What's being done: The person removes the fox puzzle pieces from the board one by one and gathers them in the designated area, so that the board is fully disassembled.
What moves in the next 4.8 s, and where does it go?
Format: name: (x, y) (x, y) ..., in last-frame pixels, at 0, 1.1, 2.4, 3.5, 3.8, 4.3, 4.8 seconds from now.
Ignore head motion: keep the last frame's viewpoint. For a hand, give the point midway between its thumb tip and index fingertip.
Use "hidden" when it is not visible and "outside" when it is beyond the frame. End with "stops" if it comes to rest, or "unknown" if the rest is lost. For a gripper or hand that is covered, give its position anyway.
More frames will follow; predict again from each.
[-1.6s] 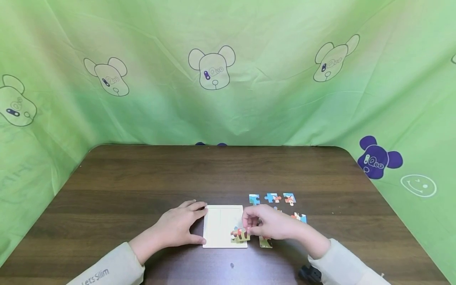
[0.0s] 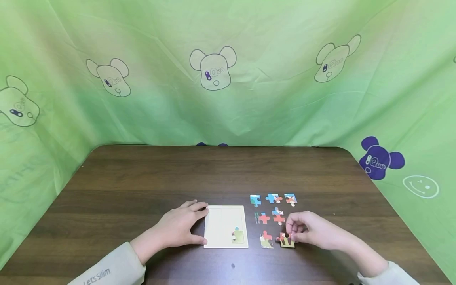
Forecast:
green corner puzzle piece with blue tab: (238, 236) (238, 236) (238, 236) (238, 235) (238, 235) (241, 234) (248, 234)
right hand: (302, 237) (295, 228) (248, 231) (249, 235) (249, 233) (252, 232) (260, 232)

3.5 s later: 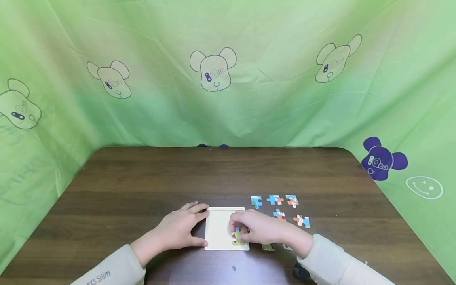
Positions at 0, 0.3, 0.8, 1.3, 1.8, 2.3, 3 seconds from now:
green corner puzzle piece with blue tab: (239, 237) (238, 237) (242, 236) (249, 236) (259, 236) (278, 233) (303, 232)
right hand: (250, 236) (250, 235) (253, 234) (262, 234) (270, 233) (288, 231) (313, 230)

